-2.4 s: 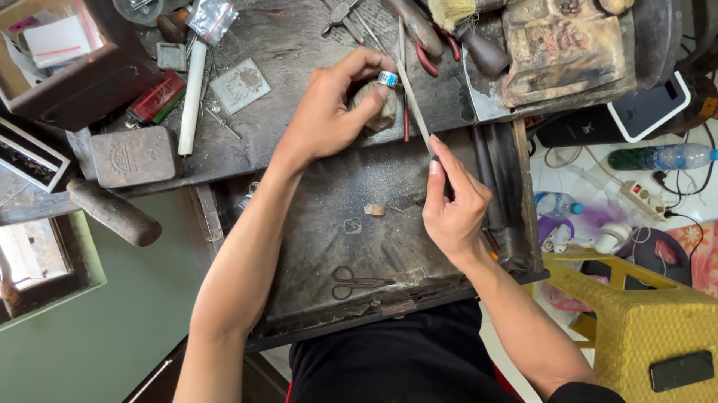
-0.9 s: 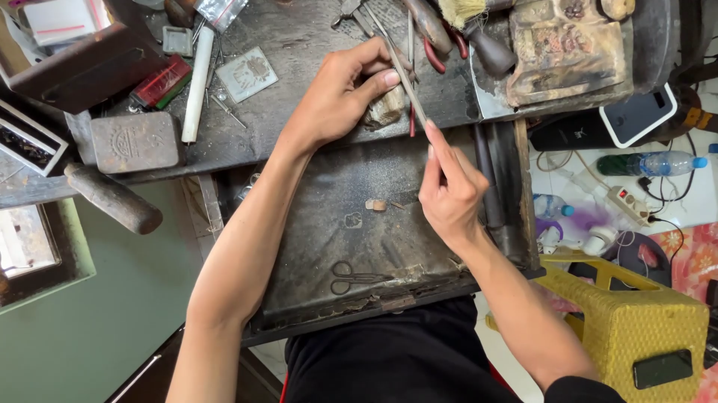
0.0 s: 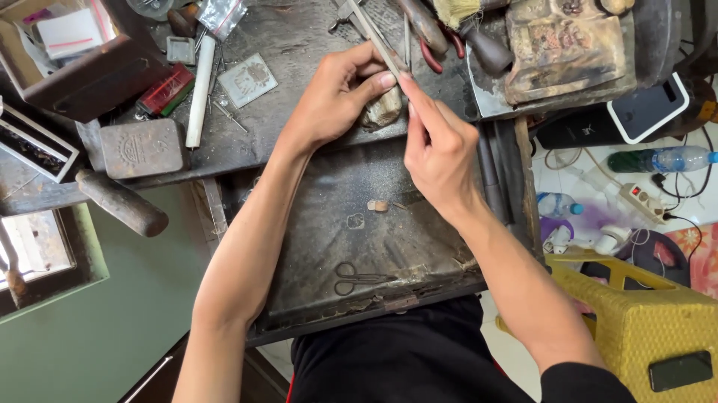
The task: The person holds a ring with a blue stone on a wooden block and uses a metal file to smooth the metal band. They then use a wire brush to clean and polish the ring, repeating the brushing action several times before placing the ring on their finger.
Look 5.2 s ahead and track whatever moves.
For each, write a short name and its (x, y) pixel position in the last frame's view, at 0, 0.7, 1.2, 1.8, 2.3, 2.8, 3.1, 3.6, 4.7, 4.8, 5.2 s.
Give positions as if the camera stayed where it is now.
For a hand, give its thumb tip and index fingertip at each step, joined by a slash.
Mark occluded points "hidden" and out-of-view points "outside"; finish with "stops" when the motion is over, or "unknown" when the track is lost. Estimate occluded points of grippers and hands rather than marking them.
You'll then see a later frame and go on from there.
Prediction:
metal file with dark handle: (397, 74) (397, 73) (409, 97) (426, 112) (405, 132) (394, 127) (404, 114) (403, 111) (405, 102) (406, 112) (407, 95)
left hand: (395, 76)/(403, 71) (396, 77)/(405, 70) (395, 77)/(404, 71) (393, 82)/(393, 60) (392, 83)/(377, 79) stops
right hand: (416, 107)/(407, 79) (416, 107)/(406, 79) (430, 131)/(420, 105) (425, 155)/(432, 123) (410, 165)/(408, 132) (400, 163)/(402, 129) (402, 164)/(404, 131) (400, 160)/(406, 127) (405, 152)/(411, 119) (404, 161)/(410, 129) (411, 140)/(415, 105)

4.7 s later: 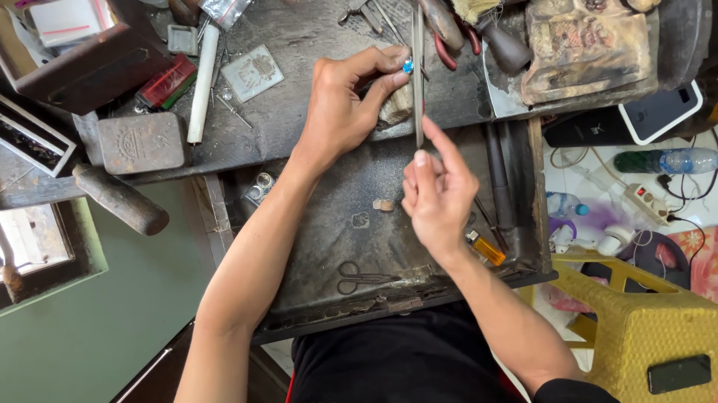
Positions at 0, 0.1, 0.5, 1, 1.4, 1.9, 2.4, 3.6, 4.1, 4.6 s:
metal file with dark handle: (418, 103) (418, 113) (420, 96) (409, 54) (423, 105) (417, 70) (438, 90) (417, 70) (412, 133) (417, 61)
left hand: (404, 78)/(395, 75) (405, 78)/(395, 76) (403, 79)/(395, 79) (403, 79)/(397, 76) (405, 77)/(392, 79) (403, 79)/(392, 82) (409, 78)/(424, 62) (409, 82)/(411, 84) (410, 80)/(421, 73) (409, 82)/(417, 80)
right hand: (417, 155)/(423, 121) (415, 165)/(422, 131) (423, 143)/(428, 107) (428, 98)/(421, 62) (427, 154)/(430, 118) (432, 115)/(428, 78) (445, 135)/(444, 101) (425, 115)/(424, 82) (404, 178)/(410, 146) (416, 107)/(420, 71)

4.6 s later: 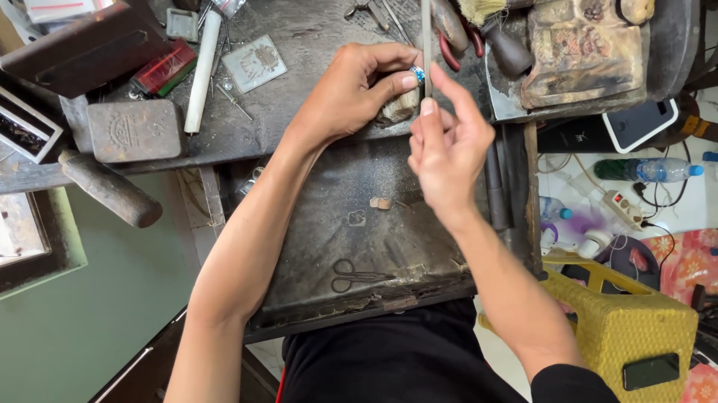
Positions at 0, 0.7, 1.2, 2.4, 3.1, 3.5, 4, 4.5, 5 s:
silver ring with blue stone: (417, 74) (418, 74) (418, 72) (407, 55) (413, 70) stops
metal file with dark handle: (427, 58) (424, 96) (423, 101) (432, 100) (409, 114) (400, 116) (401, 106) (403, 105) (398, 118)
left hand: (418, 79)/(425, 77) (416, 80)/(427, 73) (417, 79)/(430, 73) (406, 59)/(417, 47) (403, 71)/(392, 73) (403, 73)/(394, 76) (401, 74)/(395, 77) (403, 73)/(397, 75) (400, 72)/(391, 73)
right hand: (423, 104)/(429, 69) (411, 143)/(410, 129) (411, 147)/(410, 130) (433, 150)/(435, 121) (396, 160)/(399, 134) (374, 157)/(386, 134) (369, 143)/(384, 123) (372, 147)/(385, 127) (371, 160)/(382, 138)

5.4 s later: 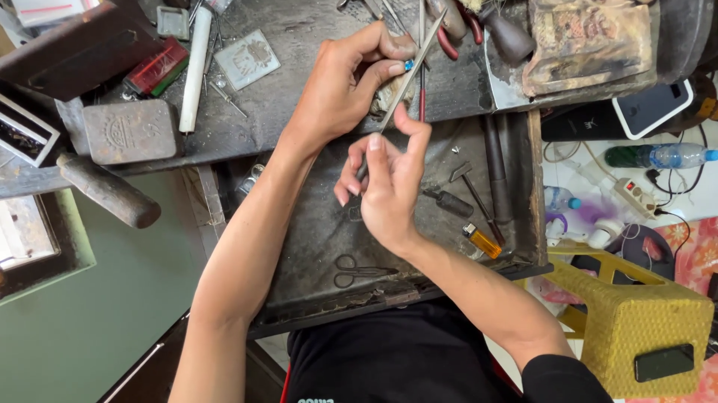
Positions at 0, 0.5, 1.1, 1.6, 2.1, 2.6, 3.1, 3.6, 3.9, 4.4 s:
metal file with dark handle: (399, 96) (393, 106) (397, 93) (390, 102) (391, 110) (400, 103) (412, 88) (433, 128) (430, 130) (428, 86)
left hand: (397, 66)/(388, 67) (397, 67)/(393, 69) (398, 67)/(399, 69) (398, 64)/(397, 68) (399, 63)/(392, 68) (397, 65)/(388, 69) (398, 63)/(390, 66) (408, 60)/(409, 56) (412, 59)/(415, 60) (410, 60)/(401, 66)
right hand: (371, 142)/(386, 121) (365, 142)/(379, 121) (366, 133)/(380, 116) (360, 137)/(373, 123) (362, 149)/(374, 129) (375, 144)/(384, 122) (393, 137)/(401, 109) (439, 163)/(436, 132) (436, 169)/(435, 138) (440, 125)/(437, 94)

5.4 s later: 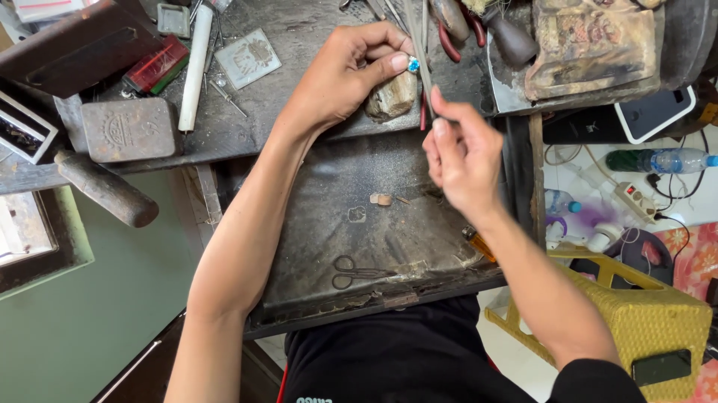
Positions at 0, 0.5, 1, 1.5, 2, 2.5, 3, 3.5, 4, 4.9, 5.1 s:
silver ring with blue stone: (413, 64) (413, 65) (413, 66) (412, 65) (412, 65) (412, 67) (413, 66) (414, 68) (407, 71) (393, 58) (390, 56)
metal file with dark handle: (427, 83) (423, 57) (429, 70) (427, 99) (434, 50) (438, 89) (430, 94) (494, 8) outside stops
flat brush with yellow handle: (480, 3) (480, 3) (480, 3) (480, 3) (480, 3) (480, 3) (480, 3) (480, 3) (480, 3) outside outside
left hand: (412, 61)/(406, 67) (412, 63)/(408, 68) (414, 63)/(407, 70) (410, 60)/(410, 65) (412, 62)/(411, 64) (412, 61)/(407, 68) (410, 60)/(412, 64) (409, 64)/(417, 57) (403, 74)/(409, 61) (399, 68)/(394, 48) (402, 70)/(388, 44)
right hand: (437, 123)/(425, 106) (434, 97)/(421, 77) (442, 98)/(428, 76) (431, 142)/(423, 119) (435, 82)/(418, 61) (436, 123)/(425, 105) (434, 138)/(426, 115) (462, 51)/(450, 29) outside outside (502, 23)/outside

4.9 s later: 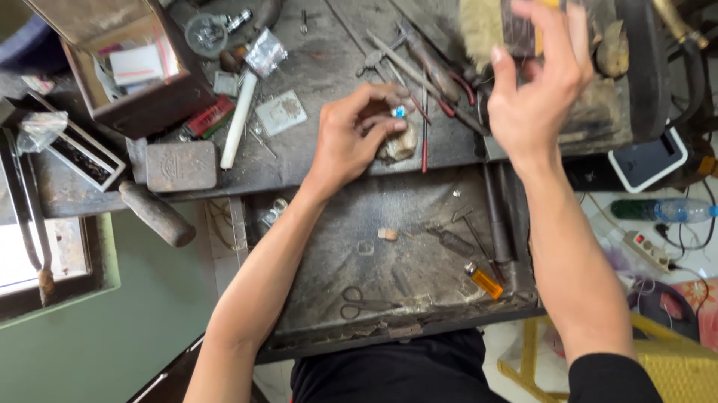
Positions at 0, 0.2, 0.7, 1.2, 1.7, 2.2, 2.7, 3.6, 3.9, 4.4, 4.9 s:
silver ring with blue stone: (398, 112) (396, 111) hidden hidden hidden hidden hidden hidden (361, 101) (371, 100) (361, 81)
flat brush with yellow handle: (523, 28) (501, 67) (436, 93) (423, 89) (409, 79) (406, 89) (416, 87) (411, 103) (419, 88) (416, 84) (419, 82)
left hand: (403, 119)/(399, 105) (406, 121)/(395, 102) (404, 121)/(397, 85) (391, 110)/(390, 91) (376, 95)/(372, 78) (383, 102)/(374, 83) (368, 90)/(365, 73) (384, 111)/(365, 87) (384, 109)/(359, 94) (384, 105)/(361, 74) (365, 90)/(366, 72)
right hand: (501, 44)/(514, 12) (478, 89)/(511, 52) (449, 104)/(428, 95) (438, 96)/(412, 83) (436, 93)/(401, 81) (447, 93)/(414, 63) (445, 87)/(440, 50) (433, 115)/(415, 87) (436, 99)/(423, 71) (436, 92)/(418, 64) (448, 91)/(423, 65)

